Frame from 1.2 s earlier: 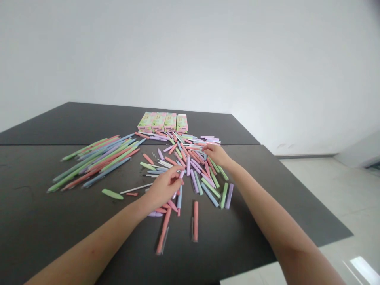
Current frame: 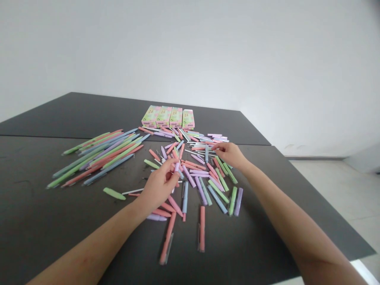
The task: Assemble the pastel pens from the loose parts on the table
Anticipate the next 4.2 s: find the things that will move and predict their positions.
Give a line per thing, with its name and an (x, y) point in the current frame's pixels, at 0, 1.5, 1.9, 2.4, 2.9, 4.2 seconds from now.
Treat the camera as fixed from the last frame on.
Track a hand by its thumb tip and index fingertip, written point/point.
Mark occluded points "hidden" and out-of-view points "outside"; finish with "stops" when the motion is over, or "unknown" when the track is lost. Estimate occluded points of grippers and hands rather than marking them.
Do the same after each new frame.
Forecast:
purple pen barrel: (177, 167) (167, 170) (166, 170) (166, 171) (165, 170) (170, 174)
left hand: (179, 173)/(180, 163) (183, 173)/(183, 173) (183, 172)/(182, 171) (183, 172)/(183, 170) (182, 172)/(183, 170) (184, 176)/(184, 175)
right hand: (217, 152)/(212, 151) (189, 175)/(187, 174) (195, 165)/(196, 169) (190, 173)/(188, 170) (190, 174)/(188, 170) (188, 179)/(185, 175)

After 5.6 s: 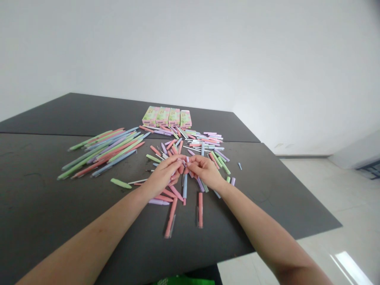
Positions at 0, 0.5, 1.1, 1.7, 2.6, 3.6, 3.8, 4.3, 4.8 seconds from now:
purple pen barrel: (177, 164) (176, 167) (177, 167) (182, 170) (182, 167) (181, 163) stops
left hand: (184, 162)/(188, 160) (190, 174)/(191, 159) (189, 177)/(191, 160) (188, 168)/(187, 177) (187, 167)/(183, 166) (184, 163)/(181, 164) stops
right hand: (186, 164)/(186, 166) (186, 164)/(184, 165) (187, 164)/(187, 162) (191, 159)/(192, 157) (186, 162)/(184, 161) (199, 150)/(193, 147) (197, 147)/(192, 147) (195, 147)/(193, 149) (196, 153)/(192, 148)

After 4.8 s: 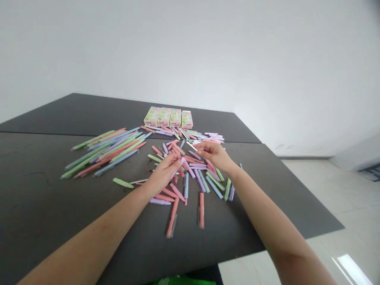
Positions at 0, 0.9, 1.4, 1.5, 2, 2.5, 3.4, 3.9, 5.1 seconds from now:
white ink refill: (192, 146) (202, 146) (197, 149) (195, 152) (191, 156) (191, 157) (187, 154) (188, 155) (191, 157)
purple pen grip section: hidden hidden hidden hidden hidden (195, 160) (197, 160) (202, 149) (209, 150)
right hand: (197, 153)/(194, 148) (200, 147)/(202, 149) (194, 154)/(193, 156) (192, 156)/(193, 157) (197, 153)/(196, 151) (199, 151)/(196, 152) (200, 162)/(201, 164) (208, 151)/(206, 150) (207, 154)/(204, 150)

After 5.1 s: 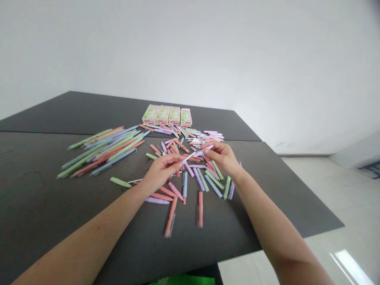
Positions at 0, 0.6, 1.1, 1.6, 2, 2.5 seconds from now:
purple pen barrel: (182, 162) (182, 163) (182, 163) (183, 163) (178, 158) (171, 153)
white ink refill: (189, 156) (190, 159) (191, 158) (191, 159) (185, 152) (179, 145)
purple pen grip section: (208, 148) (216, 144) (212, 151) (204, 156) (205, 153) (195, 159)
left hand: (186, 165)/(187, 163) (185, 165)/(186, 162) (185, 164)/(186, 162) (186, 165)/(189, 160) (181, 160)/(185, 157) (175, 153)/(178, 151)
right hand: (205, 152)/(203, 148) (214, 146)/(212, 144) (213, 143)/(212, 148) (200, 153)/(199, 156) (202, 149)/(199, 147) (192, 158)/(190, 164)

